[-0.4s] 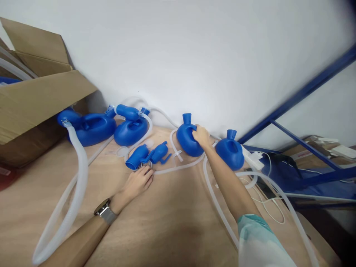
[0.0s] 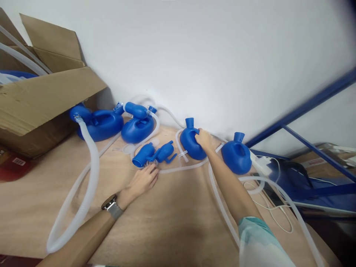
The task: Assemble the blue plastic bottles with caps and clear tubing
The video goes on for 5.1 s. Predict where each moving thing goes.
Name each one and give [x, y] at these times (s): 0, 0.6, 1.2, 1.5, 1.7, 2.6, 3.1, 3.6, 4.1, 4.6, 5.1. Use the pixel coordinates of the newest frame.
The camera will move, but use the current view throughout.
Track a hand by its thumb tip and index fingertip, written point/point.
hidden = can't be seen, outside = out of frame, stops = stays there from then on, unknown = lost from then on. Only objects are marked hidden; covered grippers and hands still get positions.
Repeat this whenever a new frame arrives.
blue funnel cup with handle: [144, 155] [146, 154] [151, 150] stops
blue funnel cup with handle: [136, 111] [136, 111] [135, 109] [135, 109] [135, 109] [127, 109] [150, 114] [151, 117] [148, 119] [154, 128] [152, 121]
clear corrugated tube: [179, 169] [179, 169] [179, 169] [179, 169] [179, 169] [163, 173] [162, 188] [162, 192] [162, 195] [166, 196] [164, 199]
translucent round cap: hidden hidden hidden hidden hidden [111, 101] [137, 100] [141, 102] [137, 106] [130, 119] [131, 139]
white plastic ring: hidden hidden hidden hidden hidden hidden hidden hidden hidden [142, 126] [141, 114]
left hand: [156, 173]/[157, 173] [145, 163]/[142, 154] [138, 158]/[137, 151] [134, 147]/[129, 136] [137, 137]/[133, 127] [135, 130]/[132, 123] [136, 116]/[135, 112] [130, 115]/[134, 117] [128, 121]/[136, 110] [120, 124]/[128, 118] [140, 131]/[139, 128]
right hand: [197, 133]/[197, 132] [165, 160]/[161, 148] [139, 113]/[149, 105] [136, 112]/[145, 108] [137, 112]/[143, 106] [131, 112]/[134, 104] [158, 119]/[159, 111] unknown

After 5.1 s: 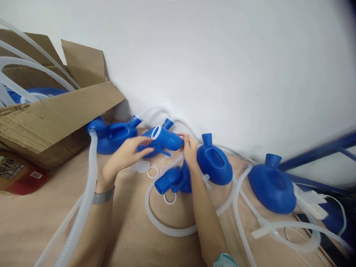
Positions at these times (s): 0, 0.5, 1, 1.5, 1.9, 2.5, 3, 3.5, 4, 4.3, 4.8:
blue funnel cup with handle: [167, 139] [164, 145] [160, 148] [170, 136] [154, 141] [153, 140] [153, 140] [149, 141] [130, 162] [124, 187] [154, 216]
clear corrugated tube: [175, 232] [175, 236] [174, 238] [175, 237] [175, 236] [176, 239] [176, 243] [176, 247] [173, 249] stops
white plastic ring: [156, 133] [150, 138] [147, 137] [151, 168] [153, 176] stops
left hand: [154, 151]/[152, 146] [155, 136]/[147, 140] [151, 135]/[140, 151] [160, 156]/[150, 160] [157, 136]/[149, 128] [156, 134]/[146, 128] [158, 135]/[148, 129] [151, 134]/[138, 127] [143, 145]/[127, 143] [141, 166]/[135, 165] [160, 194]/[151, 194]
right hand: [187, 133]/[176, 135] [182, 135]/[171, 136] [177, 137]/[168, 142] [189, 132]/[178, 136] [183, 135]/[170, 139] [180, 134]/[172, 135] [170, 144]/[166, 133] [171, 140]/[178, 145] [176, 139]/[182, 131] [210, 162]/[205, 141] [218, 262]/[208, 227]

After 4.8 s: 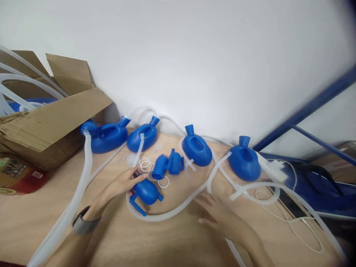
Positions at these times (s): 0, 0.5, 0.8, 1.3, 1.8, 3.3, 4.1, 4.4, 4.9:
blue funnel cup with handle: [147, 192] [158, 195] stops
left hand: [150, 173]/[143, 177] [151, 175]/[151, 179] [147, 172]/[144, 172] [144, 129]/[140, 127] [141, 131]/[140, 131] stops
right hand: [200, 218]/[193, 197] [191, 200]/[191, 185] [201, 191]/[200, 183] [168, 128]/[163, 123] [146, 122]/[150, 123] [156, 116]/[160, 121] [155, 113]/[156, 116] [153, 113]/[155, 115] [151, 114]/[156, 116]

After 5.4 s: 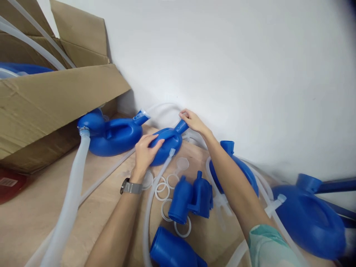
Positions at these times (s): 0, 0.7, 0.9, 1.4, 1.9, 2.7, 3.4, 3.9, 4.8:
clear corrugated tube: [53, 260] [53, 260] [53, 260] [53, 260] [53, 260] [53, 260] [53, 260] outside [70, 263]
left hand: [162, 138]/[159, 135] [162, 138]/[160, 136] [162, 138]/[160, 135] [163, 138]/[160, 135] [162, 138]/[160, 135] [134, 135]/[130, 119] stops
right hand: [178, 114]/[179, 116] [178, 115]/[182, 119] [178, 112]/[182, 116] [181, 135]/[184, 140] [194, 135]/[193, 126] [138, 117]/[135, 117] [133, 109]/[139, 113] [151, 94]/[156, 101] [139, 108]/[143, 109]

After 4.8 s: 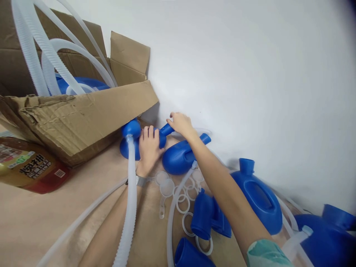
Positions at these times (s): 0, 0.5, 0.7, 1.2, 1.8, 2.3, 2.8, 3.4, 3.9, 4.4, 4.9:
blue funnel cup with handle: [131, 131] [131, 131] [131, 131] [131, 131] [131, 131] [134, 130] [137, 123] [174, 121] outside outside outside
clear corrugated tube: [121, 260] [121, 260] [121, 260] [121, 260] [121, 260] outside outside outside hidden hidden hidden
left hand: [161, 145]/[158, 130] [161, 146]/[158, 130] [160, 145]/[158, 130] [161, 146]/[158, 131] [165, 145]/[163, 130] [145, 147]/[126, 129] [140, 137]/[137, 129] [157, 135]/[163, 133] outside outside outside
right hand: [166, 119]/[169, 121] [170, 120]/[171, 122] [167, 118]/[167, 120] [170, 114]/[169, 119] [190, 182]/[188, 184] [260, 265]/[241, 247] outside [219, 232]/[205, 209] unknown

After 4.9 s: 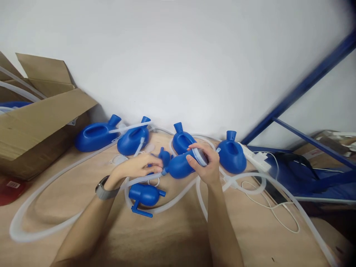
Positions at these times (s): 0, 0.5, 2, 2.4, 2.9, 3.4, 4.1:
blue funnel cup with handle: [183, 165] [185, 165] [164, 160] [166, 159] [144, 161] [157, 169] [125, 166]
clear corrugated tube: [16, 233] [40, 217] [2, 245] stops
translucent round cap: [200, 156] [207, 156] [178, 153] [204, 155] [177, 162] [178, 166] [180, 170]
white plastic ring: hidden hidden hidden [178, 152] [156, 158] [172, 164] [168, 183]
left hand: [162, 169]/[158, 175] [158, 176]/[156, 184] [167, 169]/[164, 139] [169, 170]/[168, 147] [147, 172]/[147, 154] [159, 181]/[165, 157] [127, 173]/[125, 163]
right hand: [187, 154]/[188, 148] [195, 159]/[191, 150] [171, 150]/[172, 148] [201, 148]/[203, 149] [166, 171]/[166, 150] [168, 162]/[167, 161] [168, 180]/[163, 181]

